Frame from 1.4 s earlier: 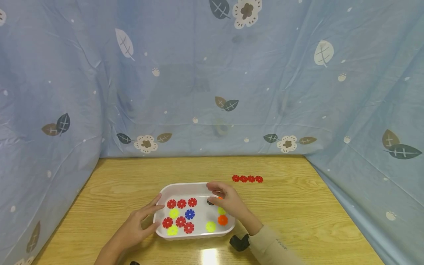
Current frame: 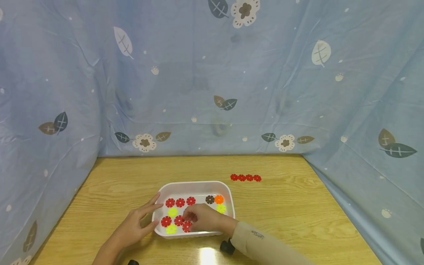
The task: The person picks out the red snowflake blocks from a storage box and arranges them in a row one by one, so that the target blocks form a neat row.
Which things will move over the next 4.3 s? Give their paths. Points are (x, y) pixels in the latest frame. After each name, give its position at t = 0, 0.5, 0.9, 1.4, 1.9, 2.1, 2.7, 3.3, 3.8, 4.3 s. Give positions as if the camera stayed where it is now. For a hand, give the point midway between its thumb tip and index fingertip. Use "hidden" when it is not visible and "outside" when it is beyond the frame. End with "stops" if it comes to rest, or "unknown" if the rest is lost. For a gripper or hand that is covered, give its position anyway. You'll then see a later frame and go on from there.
red snowflake block: (187, 227) (187, 227) (187, 227) (188, 226) (186, 224) (185, 222) (195, 205) (221, 186) (242, 178) (257, 176)
right hand: (187, 228) (188, 229) (188, 230) (189, 228) (188, 226) (187, 224) (197, 206) (224, 188) (245, 178) (262, 175)

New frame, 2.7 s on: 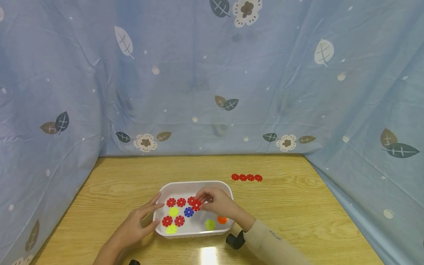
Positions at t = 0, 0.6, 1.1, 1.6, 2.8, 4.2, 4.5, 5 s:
red snowflake block: (196, 205) (223, 186) (244, 178) (259, 176) (266, 178) hidden (266, 179) (266, 179)
right hand: (198, 206) (225, 188) (246, 178) (263, 175) (270, 178) (252, 177) (239, 181) (216, 188)

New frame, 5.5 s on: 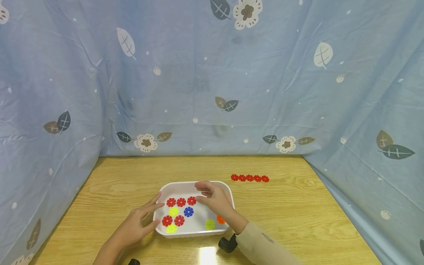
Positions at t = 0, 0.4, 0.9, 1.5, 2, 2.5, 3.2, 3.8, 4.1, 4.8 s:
red snowflake block: (191, 201) (191, 201) (191, 201) (192, 201) (193, 202) (194, 199) (195, 194) (222, 176) (235, 176) (236, 186)
right hand: (196, 192) (190, 192) (191, 198) (192, 201) (191, 205) (192, 204) (196, 195) (223, 178) (237, 176) (239, 186)

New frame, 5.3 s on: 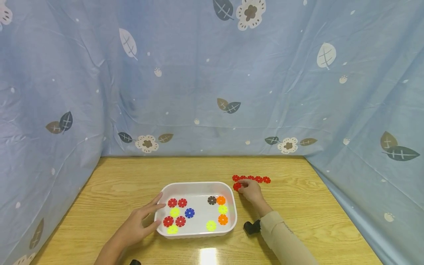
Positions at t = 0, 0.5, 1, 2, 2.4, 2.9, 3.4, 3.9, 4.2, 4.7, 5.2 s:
right hand: (240, 187) (240, 187) (239, 184) (203, 193) (184, 206) (179, 220) (181, 224) (181, 226) (182, 226) (180, 221) (181, 216)

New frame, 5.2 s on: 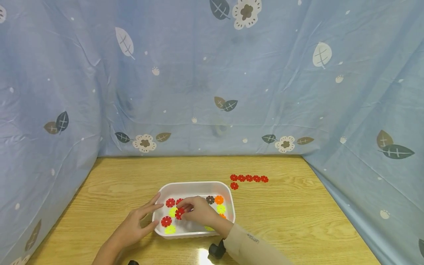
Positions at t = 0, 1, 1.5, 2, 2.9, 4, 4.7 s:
red snowflake block: (180, 214) (229, 182) (242, 184) stops
right hand: (179, 215) (230, 183) (244, 185) (246, 185) (246, 185) (198, 189) (178, 196)

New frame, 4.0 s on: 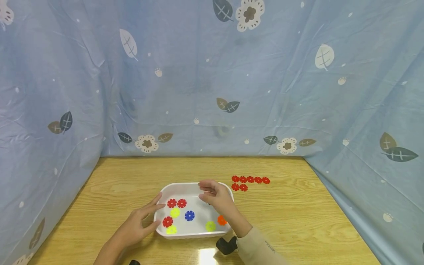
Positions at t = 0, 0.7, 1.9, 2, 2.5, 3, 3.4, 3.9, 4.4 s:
red snowflake block: (182, 203) (182, 203) (182, 205) (183, 204) (183, 202) (182, 200) (191, 192) (219, 183) (244, 183)
right hand: (200, 190) (179, 196) (182, 207) (182, 207) (182, 206) (183, 202) (192, 193) (221, 183) (247, 183)

